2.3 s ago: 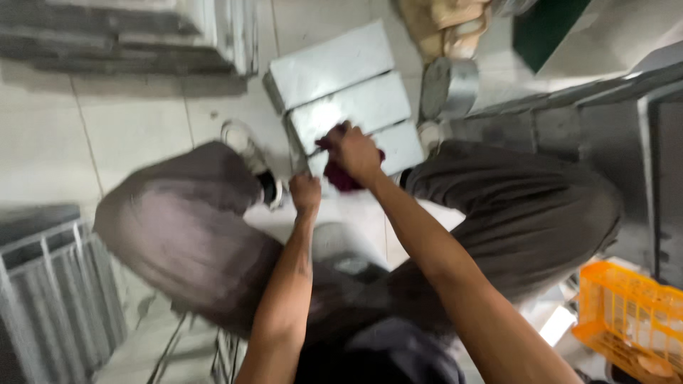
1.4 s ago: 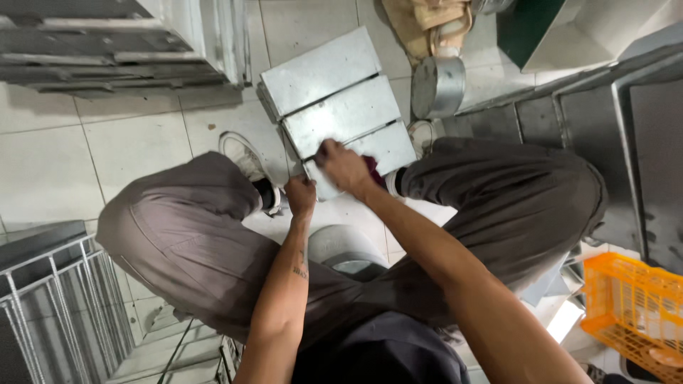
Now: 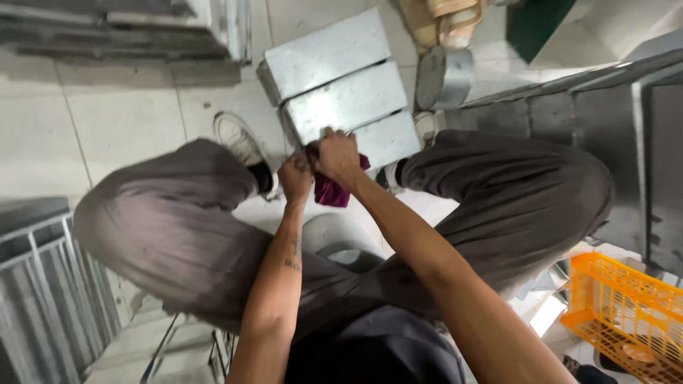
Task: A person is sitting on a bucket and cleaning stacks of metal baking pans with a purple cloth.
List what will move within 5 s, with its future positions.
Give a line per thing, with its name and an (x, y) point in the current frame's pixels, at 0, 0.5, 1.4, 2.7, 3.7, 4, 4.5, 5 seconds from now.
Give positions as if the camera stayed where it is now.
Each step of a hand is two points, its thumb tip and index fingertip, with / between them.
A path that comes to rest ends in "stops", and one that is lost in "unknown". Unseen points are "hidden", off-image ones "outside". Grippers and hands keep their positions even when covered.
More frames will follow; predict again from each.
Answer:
purple cloth: (332, 183) (323, 189) (373, 162) (214, 111) (327, 172) (329, 179) (327, 182) (324, 180)
three-section metal loaf pan: (344, 103) (345, 102) (343, 96) (330, 85) (341, 92) (343, 93) stops
left hand: (304, 165)/(306, 161) (307, 162)/(310, 160) (305, 162)/(303, 155) (298, 147)/(291, 143) (302, 157)/(305, 153) stops
right hand: (313, 159)/(315, 148) (312, 159)/(319, 153) (351, 164)/(347, 143) (207, 80)/(215, 72) (315, 145)/(319, 135) (319, 158)/(316, 149) (314, 139)/(317, 141) (317, 145)/(315, 142)

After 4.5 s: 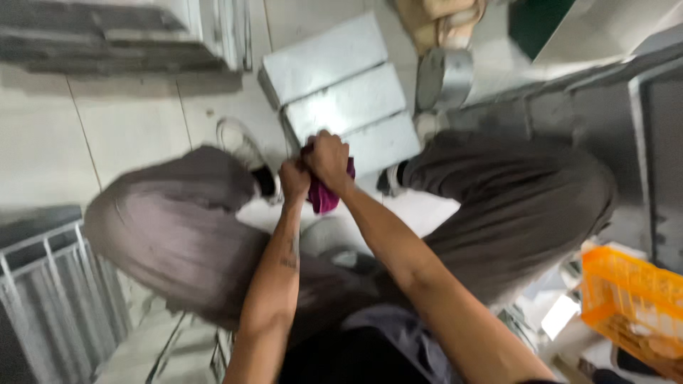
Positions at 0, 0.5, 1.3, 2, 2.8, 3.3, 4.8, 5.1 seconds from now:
purple cloth: (326, 190) (323, 188) (329, 189) (328, 181) (369, 163) (366, 171) (322, 180) (322, 186)
three-section metal loaf pan: (344, 105) (344, 100) (344, 100) (344, 100) (345, 102) (344, 106) (361, 147) (361, 147)
left hand: (301, 161)/(306, 166) (302, 160)/(307, 162) (304, 160)/(307, 162) (305, 163)/(306, 158) (304, 143)/(297, 140) (297, 149)/(298, 146) (307, 166)/(307, 169) (307, 160)/(308, 165)
right hand: (312, 149)/(315, 150) (315, 154)/(313, 151) (317, 156)/(324, 155) (323, 153)/(324, 146) (388, 135)/(399, 132) (377, 147)/(389, 140) (305, 142)/(316, 139) (311, 153)/(321, 146)

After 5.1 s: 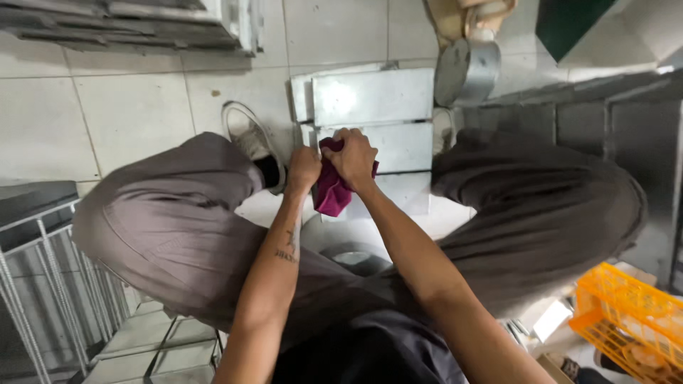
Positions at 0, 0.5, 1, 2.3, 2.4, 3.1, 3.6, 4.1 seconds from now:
purple cloth: (333, 186) (341, 197) (337, 193) (339, 178) (341, 172) (384, 141) (356, 151) (338, 121)
left hand: (317, 154)/(317, 160) (312, 137)/(309, 136) (312, 129)/(313, 144) (311, 136)/(315, 148) (311, 137)/(312, 148) (318, 130)/(316, 128) (314, 131)/(313, 135) (312, 137)/(311, 137)
right hand: (325, 151)/(335, 144) (327, 170)/(332, 156) (326, 156)/(324, 153) (325, 144)/(331, 134) (339, 137)/(347, 128) (407, 110)/(408, 105) (329, 127)/(330, 119) (319, 81)/(328, 74)

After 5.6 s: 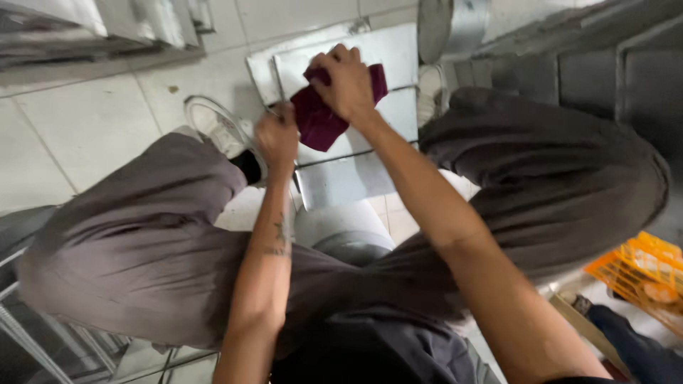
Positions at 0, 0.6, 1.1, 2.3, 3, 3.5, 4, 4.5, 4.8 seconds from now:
purple cloth: (326, 111) (337, 163) (377, 142) (549, 141) (514, 163) (524, 192) (446, 246) (433, 207) (413, 229)
three-section metal loaf pan: (350, 117) (348, 119) (347, 126) (347, 130) (379, 132) (400, 155) (338, 152) (351, 121) (360, 153)
left hand: (289, 104)/(283, 122) (277, 99)/(280, 113) (283, 111)/(281, 107) (277, 174)/(238, 135) (272, 175)/(256, 124) (291, 186)/(291, 117) (257, 73)/(261, 52) (325, 75)/(303, 45) (339, 115)/(333, 69)
right hand: (314, 80)/(312, 70) (329, 154)/(326, 134) (390, 126)/(418, 98) (622, 141)/(678, 69) (522, 136)/(509, 76) (518, 170)/(496, 121) (441, 227)/(418, 199) (407, 211)/(398, 166) (397, 228)/(388, 195)

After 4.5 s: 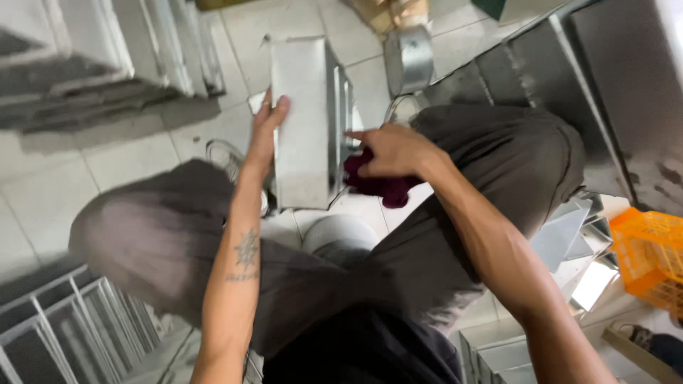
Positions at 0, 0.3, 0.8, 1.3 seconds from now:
purple cloth: (382, 181) (368, 202) (340, 139) (328, 148)
three-section metal loaf pan: (309, 123) (315, 142) (322, 158) (320, 154)
left hand: (288, 93)/(277, 80) (293, 111)/(292, 87) (325, 118)/(319, 90) (305, 114)/(309, 92)
right hand: (356, 182)/(351, 154) (349, 197)/(346, 178) (334, 118)/(340, 100) (322, 122)/(330, 112)

